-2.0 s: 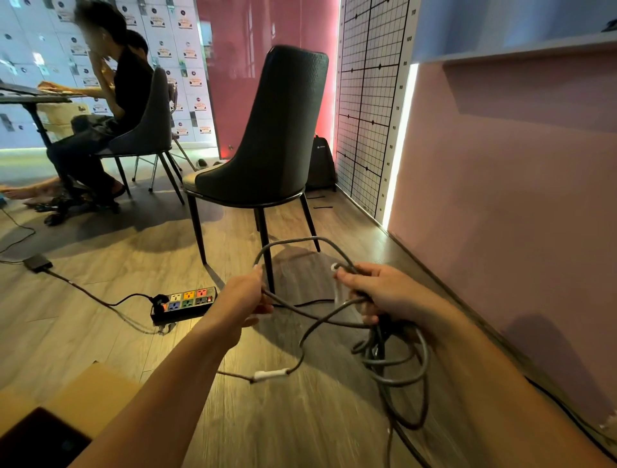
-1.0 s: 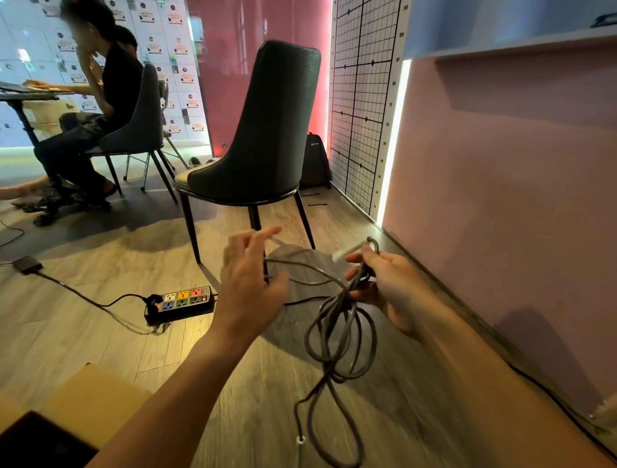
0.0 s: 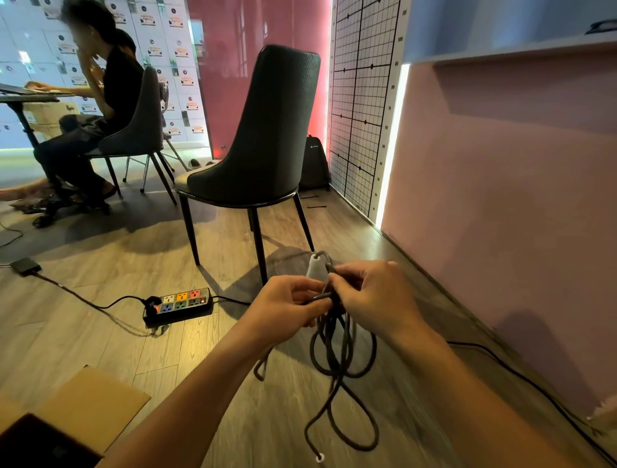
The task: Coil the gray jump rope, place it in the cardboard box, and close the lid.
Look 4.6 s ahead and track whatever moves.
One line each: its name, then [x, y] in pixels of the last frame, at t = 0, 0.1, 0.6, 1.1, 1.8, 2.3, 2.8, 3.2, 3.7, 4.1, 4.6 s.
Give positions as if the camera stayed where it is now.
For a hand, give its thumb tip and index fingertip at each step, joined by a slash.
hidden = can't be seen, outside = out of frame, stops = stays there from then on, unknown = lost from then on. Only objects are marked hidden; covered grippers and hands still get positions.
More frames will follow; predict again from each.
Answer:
gray jump rope with white handles: [335, 343] [336, 333] [319, 339] [311, 345] [318, 344] [329, 306] [325, 307] [336, 335] [321, 343] [307, 345] [319, 343]
left hand: [328, 304]/[333, 287] [323, 299]/[330, 285] [311, 289]/[325, 288] [315, 287]/[318, 272] [290, 266]/[294, 269] [219, 271]/[229, 266] [249, 269]/[263, 263] [333, 331]/[340, 302] [301, 268]/[308, 263] [273, 252]/[271, 240] [324, 309]/[305, 265]
right hand: [330, 275]/[325, 270] [345, 263]/[337, 263] [327, 257]/[321, 256] [321, 260]/[313, 255] [309, 300]/[306, 266] [395, 241]/[391, 229] [387, 251]/[384, 245] [370, 245]/[371, 239] [334, 269]/[323, 285] [311, 302]/[297, 295] [314, 295]/[318, 274]

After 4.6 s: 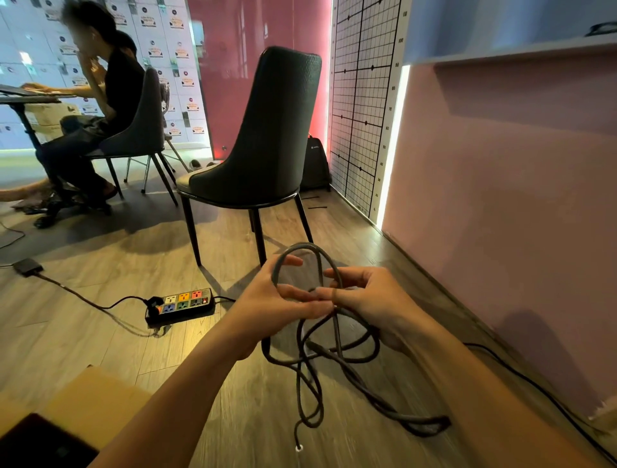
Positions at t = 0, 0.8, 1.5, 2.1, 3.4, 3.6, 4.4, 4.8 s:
gray jump rope with white handles: [323, 343] [293, 323] [290, 315] [372, 338] [305, 352] [299, 330] [289, 331] [288, 337]
left hand: [328, 309]/[309, 266] [255, 269]/[249, 263] [257, 291]/[255, 293] [351, 307]/[361, 285] [264, 331]/[279, 283] [233, 310]/[249, 272] [193, 292]/[195, 262] [232, 289]/[233, 249]
right hand: [318, 295]/[321, 274] [328, 302]/[322, 304] [401, 232]/[385, 236] [405, 227]/[385, 222] [404, 281]/[400, 283] [446, 301]/[439, 291] [340, 326]/[350, 328] [313, 336]/[304, 307]

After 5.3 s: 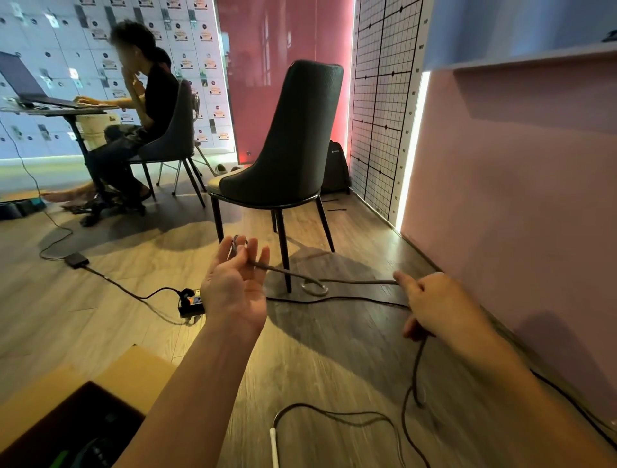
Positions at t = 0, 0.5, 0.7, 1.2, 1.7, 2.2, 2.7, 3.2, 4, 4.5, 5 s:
gray jump rope with white handles: [323, 294] [314, 298] [319, 308] [356, 284] [343, 313] [333, 286] [307, 286] [305, 291] [321, 286] [257, 288] [309, 309]
left hand: [248, 251]/[237, 233] [289, 247]/[278, 231] [305, 245]/[303, 235] [323, 299]/[324, 316] [347, 283]/[349, 303] [329, 283]/[321, 308] [245, 230]/[252, 229] [295, 242]/[298, 241] [292, 233]/[301, 251] [179, 249]/[194, 251] [319, 268]/[320, 298]
right hand: [395, 280]/[402, 308] [323, 312]/[304, 297] [327, 270]/[315, 275] [453, 239]/[432, 243] [337, 305]/[330, 298] [438, 229]/[426, 237] [341, 312]/[347, 335] [338, 300]/[354, 309] [358, 281]/[361, 295] [354, 306]/[353, 327] [368, 256]/[363, 256]

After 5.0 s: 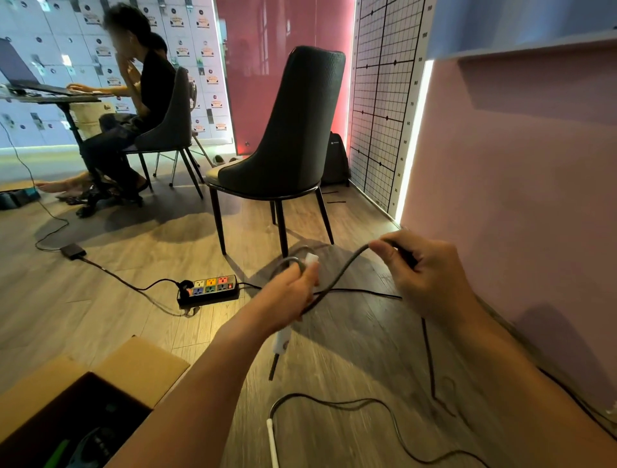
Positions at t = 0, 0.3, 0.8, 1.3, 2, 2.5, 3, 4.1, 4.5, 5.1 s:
gray jump rope with white handles: [313, 299] [339, 306] [293, 268] [267, 272] [337, 314] [299, 266] [263, 268] [271, 256] [252, 273] [328, 321]
left hand: [324, 259]/[324, 288] [354, 265]/[351, 321] [259, 226]/[272, 230] [256, 231]/[269, 240] [362, 275]/[360, 322] [279, 224]/[293, 229] [265, 236]/[275, 245] [226, 227]/[245, 228] [226, 236]/[243, 241] [345, 271]/[349, 327]
right hand: [375, 245]/[370, 246] [396, 233]/[394, 234] [346, 284]/[345, 303] [354, 284]/[353, 300] [384, 240]/[376, 245] [340, 281]/[341, 309] [342, 292]/[340, 303] [333, 306]/[346, 329] [322, 302]/[336, 316] [348, 281]/[360, 282]

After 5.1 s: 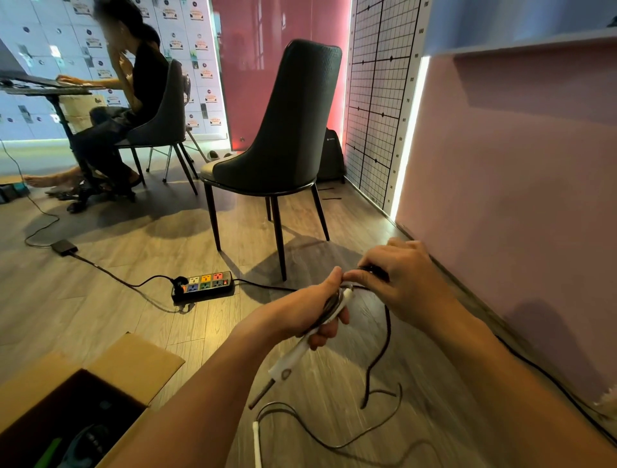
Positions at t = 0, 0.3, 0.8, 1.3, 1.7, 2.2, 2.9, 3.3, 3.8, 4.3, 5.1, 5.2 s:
gray jump rope with white handles: [325, 317] [320, 293] [268, 254] [279, 278] [349, 311] [270, 252] [288, 285] [332, 305] [275, 258] [264, 252] [329, 312] [327, 305]
left hand: [342, 267]/[345, 322] [325, 242]/[332, 283] [228, 225]/[245, 231] [298, 252]/[304, 280] [360, 259]/[370, 315] [230, 230]/[249, 226] [309, 259]/[318, 292] [342, 255]/[353, 307] [243, 223]/[263, 228] [266, 220]/[289, 237] [350, 255]/[351, 318] [344, 249]/[347, 312]
right hand: [345, 276]/[357, 277] [367, 261]/[359, 249] [347, 274]/[359, 297] [356, 266]/[363, 283] [379, 244]/[377, 257] [342, 278]/[343, 303] [333, 285]/[337, 300] [357, 252]/[362, 271] [336, 267]/[343, 299] [320, 292]/[330, 314] [350, 274]/[372, 282] [361, 250]/[378, 282]

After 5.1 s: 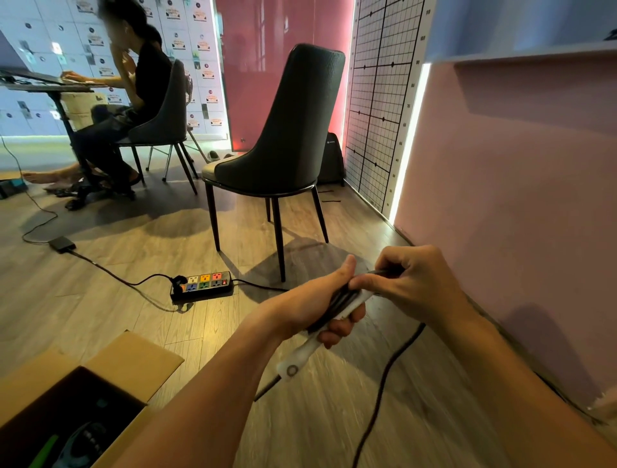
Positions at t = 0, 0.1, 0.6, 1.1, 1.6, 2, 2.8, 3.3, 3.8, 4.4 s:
gray jump rope with white handles: [334, 311] [332, 304] [282, 251] [292, 275] [345, 313] [279, 250] [306, 297] [338, 304] [343, 302] [337, 291]
left hand: [354, 256]/[355, 317] [349, 250]/[351, 312] [243, 222]/[276, 224] [319, 248]/[323, 279] [359, 259]/[366, 327] [244, 222]/[269, 228] [329, 263]/[332, 302] [352, 247]/[359, 308] [348, 293]/[352, 291] [339, 273]/[338, 281]
right hand: [355, 274]/[375, 282] [366, 251]/[381, 282] [329, 282]/[347, 312] [339, 288]/[365, 310] [376, 237]/[401, 283] [358, 270]/[376, 309] [349, 291]/[361, 301] [345, 247]/[338, 274] [342, 248]/[339, 249] [349, 273]/[339, 236]

